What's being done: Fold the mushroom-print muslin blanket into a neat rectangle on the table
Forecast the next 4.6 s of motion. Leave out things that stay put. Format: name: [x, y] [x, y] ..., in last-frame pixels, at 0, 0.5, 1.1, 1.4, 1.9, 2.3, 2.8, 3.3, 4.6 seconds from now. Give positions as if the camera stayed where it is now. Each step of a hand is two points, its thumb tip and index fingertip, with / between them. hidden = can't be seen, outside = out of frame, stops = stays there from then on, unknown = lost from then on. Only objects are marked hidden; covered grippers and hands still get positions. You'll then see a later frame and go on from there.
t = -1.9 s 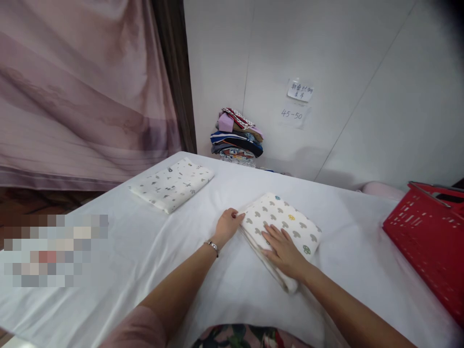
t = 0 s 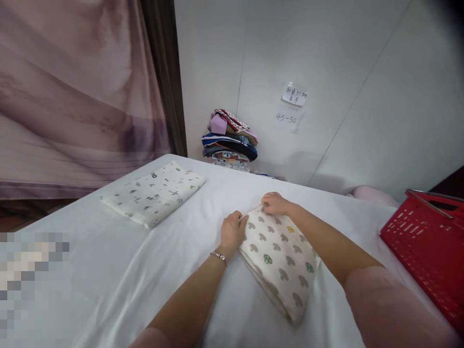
mushroom-print muslin blanket: [280, 252] [279, 250] [278, 251] [278, 251] [276, 248] [276, 237] [280, 241] [279, 239] [276, 237]
left hand: [246, 217]/[243, 223] [244, 217]/[241, 224] [242, 218]/[239, 223] [241, 218]/[239, 219] [245, 220]/[243, 222] [243, 234]/[239, 239] [251, 264]/[259, 255] [233, 261]/[250, 251] [252, 215]/[246, 214]
right hand: [265, 210]/[262, 209] [262, 204]/[259, 204] [258, 211]/[258, 201] [254, 219]/[255, 209] [304, 245]/[310, 232] [297, 223]/[294, 215] [302, 281]/[295, 265] [307, 283]/[292, 267] [299, 286]/[288, 264]

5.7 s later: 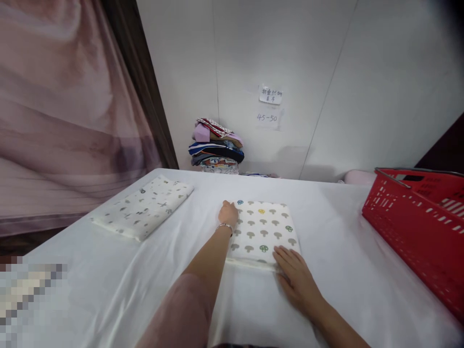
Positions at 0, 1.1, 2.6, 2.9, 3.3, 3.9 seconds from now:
left hand: [232, 204]/[230, 205] [235, 202]/[232, 206] [231, 232]/[227, 241] [229, 233]/[226, 242] [229, 237]/[224, 246] [228, 240]/[224, 244]
right hand: [283, 273]/[272, 253] [269, 214]/[273, 205] [249, 240]/[251, 226] [248, 240]/[249, 226] [241, 247]/[241, 233] [243, 228]/[240, 219]

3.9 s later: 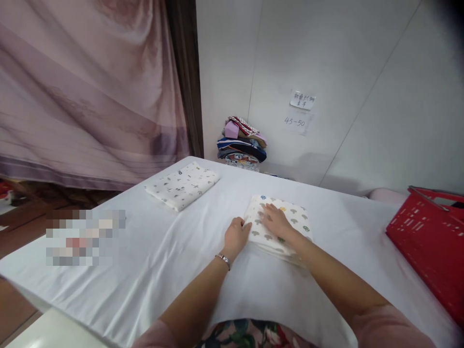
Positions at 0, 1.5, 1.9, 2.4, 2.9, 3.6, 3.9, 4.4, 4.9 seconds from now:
left hand: [249, 224]/[244, 227] [248, 224]/[246, 219] [248, 223]/[245, 219] [249, 223]/[247, 223] [248, 223]/[246, 227] [248, 223]/[247, 227] [244, 213]/[245, 219] [253, 201]/[254, 201] [255, 199]/[257, 202]
right hand: [263, 217]/[261, 209] [256, 198]/[251, 201] [251, 197]/[252, 199] [254, 199]/[254, 200] [252, 188]/[250, 190] [258, 197]/[254, 196] [264, 195]/[261, 194] [263, 203]/[260, 201] [260, 202]/[257, 199]

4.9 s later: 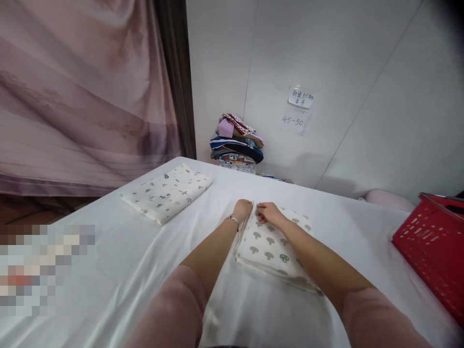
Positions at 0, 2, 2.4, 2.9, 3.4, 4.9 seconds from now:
mushroom-print muslin blanket: [276, 242] [278, 239] [279, 240] [278, 238] [281, 237] [285, 248]
left hand: [252, 207]/[254, 210] [254, 201]/[252, 205] [258, 211]/[253, 210] [255, 222]/[247, 221] [254, 230]/[249, 232] [254, 244]/[253, 246]
right hand: [257, 211]/[255, 207] [300, 226]/[298, 219] [302, 230]/[303, 221] [312, 253]/[316, 241] [317, 250]/[316, 238] [317, 232]/[323, 223]

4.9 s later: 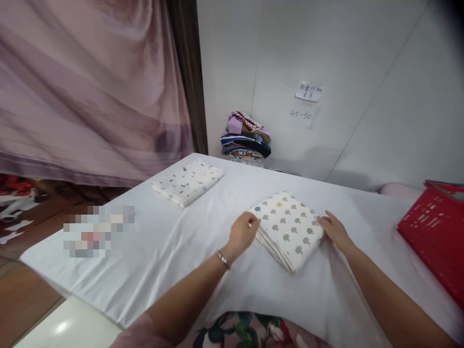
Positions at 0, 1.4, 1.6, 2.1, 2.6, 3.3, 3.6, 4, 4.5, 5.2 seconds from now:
mushroom-print muslin blanket: [287, 228] [279, 220] [280, 221] stops
left hand: [259, 221]/[259, 224] [269, 243]/[271, 242] [269, 240]/[270, 244] [268, 240]/[269, 246] [268, 239]/[267, 244] [269, 248]/[272, 247] [270, 249]/[272, 245] [270, 247]/[272, 245] [270, 246]/[270, 247] [264, 247]/[273, 249]
right hand: [318, 216]/[325, 209] [294, 246]/[287, 245] [294, 246]/[287, 245] [297, 246]/[291, 249] [291, 248]/[287, 246] [294, 255]/[289, 256] [292, 254]/[288, 253] [295, 252]/[289, 250] [295, 252]/[290, 250] [294, 255]/[288, 254]

